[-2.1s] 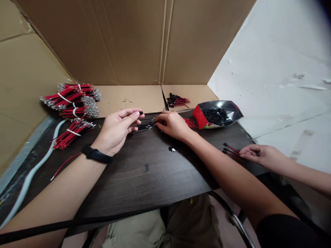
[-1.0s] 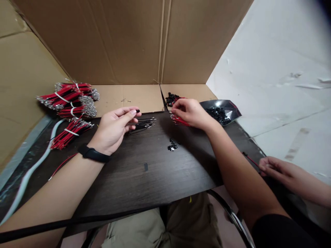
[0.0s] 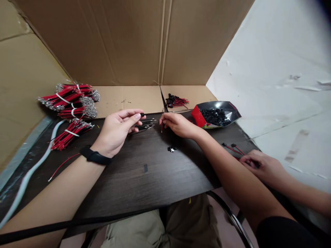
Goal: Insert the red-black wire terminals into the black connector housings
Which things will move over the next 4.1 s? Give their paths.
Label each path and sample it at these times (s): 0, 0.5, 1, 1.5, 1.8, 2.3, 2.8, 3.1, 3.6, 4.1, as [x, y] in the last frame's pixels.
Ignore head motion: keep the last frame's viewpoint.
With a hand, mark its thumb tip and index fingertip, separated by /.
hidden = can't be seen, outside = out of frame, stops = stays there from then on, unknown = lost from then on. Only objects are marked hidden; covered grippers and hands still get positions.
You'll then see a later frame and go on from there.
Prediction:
black connector housing: [142, 114] [144, 117] [149, 119] [142, 114] [144, 118] [142, 118] hidden hidden hidden [151, 123]
red and black wire pair: [163, 124] [162, 124] [164, 122] [164, 122] [164, 123] [162, 122] [157, 117] [157, 116] [159, 123] [158, 123]
left hand: [144, 116]/[144, 113] [146, 119]/[146, 114] [151, 122]/[149, 116] [146, 118]/[144, 113] [146, 120]/[144, 116] [146, 118]/[145, 116] [161, 130]/[159, 127] [160, 131]/[160, 133] [150, 125]/[151, 126] [152, 122]/[152, 124]
right hand: [165, 121]/[160, 125] [170, 117]/[164, 122] [163, 114]/[160, 107] [163, 115]/[165, 118] [167, 119]/[167, 121] [165, 124]/[166, 128] [155, 116]/[161, 126] [155, 113]/[158, 122] [156, 123]/[155, 126] [151, 125]/[155, 126]

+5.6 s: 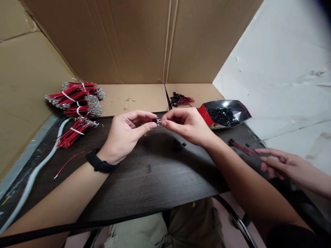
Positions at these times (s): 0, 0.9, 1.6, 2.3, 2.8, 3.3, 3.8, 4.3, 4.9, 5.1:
left hand: [160, 125]/[155, 117] [160, 126]/[158, 119] [160, 126]/[156, 118] [161, 126]/[158, 120] [160, 127]/[157, 122] [156, 119]/[151, 113] [158, 122]/[154, 116] [160, 125]/[157, 118] stops
right hand: [161, 123]/[162, 126] [159, 125]/[163, 127] [162, 124]/[164, 125] [157, 126]/[163, 127] [161, 124]/[160, 127] [159, 125]/[158, 115] [168, 113]/[169, 118] [165, 118]/[166, 121] [163, 119]/[164, 124] [164, 119]/[164, 125]

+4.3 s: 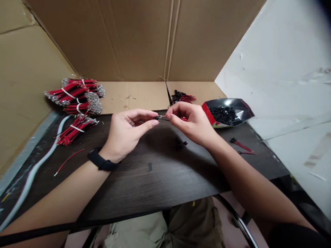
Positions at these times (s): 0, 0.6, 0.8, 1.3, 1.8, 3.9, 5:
black connector housing: [157, 118] [157, 119] [157, 119] [158, 119] [158, 120] [183, 88] hidden
red and black wire pair: [166, 118] [165, 119] [165, 119] [165, 122] [165, 122] [189, 87] hidden
left hand: [161, 123]/[158, 115] [161, 124]/[158, 116] [161, 124]/[157, 116] [161, 124]/[159, 117] [162, 124]/[159, 117] [148, 116]/[148, 113] [143, 123]/[148, 123]
right hand: [166, 116]/[167, 119] [164, 117]/[165, 122] [165, 117]/[165, 123] [165, 121]/[165, 126] [166, 121]/[166, 126] [186, 89]/[188, 87] [188, 148]/[184, 145]

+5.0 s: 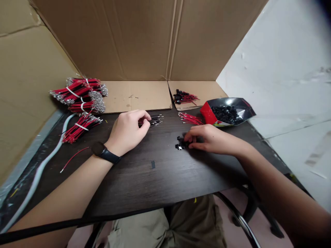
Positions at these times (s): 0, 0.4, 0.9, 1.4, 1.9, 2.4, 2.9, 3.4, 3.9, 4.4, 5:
black connector housing: [186, 143] [181, 135] [168, 126] [162, 119] [158, 115] [147, 109] [146, 109] [154, 113] [155, 112] [157, 115] [157, 115]
red and black wire pair: hidden hidden hidden hidden hidden [163, 118] [173, 114] [176, 122] [167, 116] stops
left hand: [146, 121]/[151, 121] [166, 134]/[171, 130] [167, 128]/[166, 125] [162, 121]/[162, 114] [159, 116]/[161, 111] [148, 110]/[148, 104] [153, 112]/[149, 104] [160, 116]/[156, 107] [158, 113]/[159, 109] [159, 114]/[163, 112] [159, 113]/[160, 112]
right hand: [190, 146]/[186, 143] [184, 137]/[183, 136] [168, 122]/[168, 126] [159, 118]/[158, 121] [161, 119]/[161, 121] [164, 117]/[164, 120] [169, 112]/[172, 110] [169, 114]/[169, 110] [165, 115]/[167, 118] [163, 120]/[165, 119] [163, 116]/[166, 117]

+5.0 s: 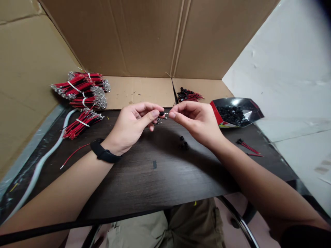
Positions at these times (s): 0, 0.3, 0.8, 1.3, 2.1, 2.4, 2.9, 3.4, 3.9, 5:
black connector housing: [161, 113] [162, 113] [163, 115] [164, 117] [165, 119] [164, 117] [184, 95] hidden hidden hidden
red and black wire pair: [170, 115] [169, 115] [169, 116] [169, 118] [171, 119] [170, 119] [195, 96] hidden hidden hidden
black connector housing: hidden hidden hidden hidden hidden hidden [182, 138] [182, 136] [180, 132] [167, 118]
single black wire: hidden hidden hidden hidden hidden hidden [164, 129] [147, 135] [146, 135] hidden
left hand: [164, 112]/[165, 110] [165, 112]/[165, 111] [165, 115]/[166, 111] [168, 119]/[165, 113] [167, 121]/[165, 116] [166, 119]/[164, 114] [158, 131]/[158, 130] [135, 134]/[138, 133] [147, 124]/[149, 121] [168, 119]/[166, 119]
right hand: [168, 114]/[170, 116] [167, 116]/[170, 119] [166, 116]/[170, 120] [165, 119]/[168, 121] [167, 118]/[170, 121] [166, 120]/[169, 122] [201, 97]/[200, 98] [189, 137]/[179, 138] [182, 134]/[180, 132] [168, 122]/[168, 117]

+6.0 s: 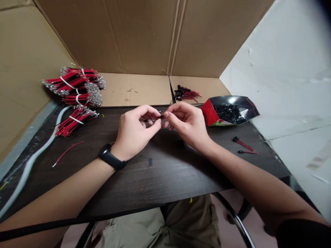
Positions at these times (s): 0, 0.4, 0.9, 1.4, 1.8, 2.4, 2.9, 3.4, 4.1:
black connector housing: [160, 118] [157, 115] [155, 109] [158, 112] [157, 112] [157, 111] [158, 111] [158, 111] [161, 113]
red and black wire pair: [163, 117] [178, 106] [169, 110] [166, 112] stops
left hand: [161, 122]/[160, 118] [161, 118]/[157, 114] [156, 108]/[161, 107] [160, 111]/[159, 111] [159, 110]/[161, 109] [159, 111]/[159, 109] [160, 112]/[159, 110] [160, 112]/[159, 110] [165, 119]/[161, 110]
right hand: [164, 114]/[168, 117] [184, 95]/[187, 100] [166, 112]/[167, 110] [169, 113]/[164, 112] [167, 114]/[167, 107] [166, 114]/[168, 107] stops

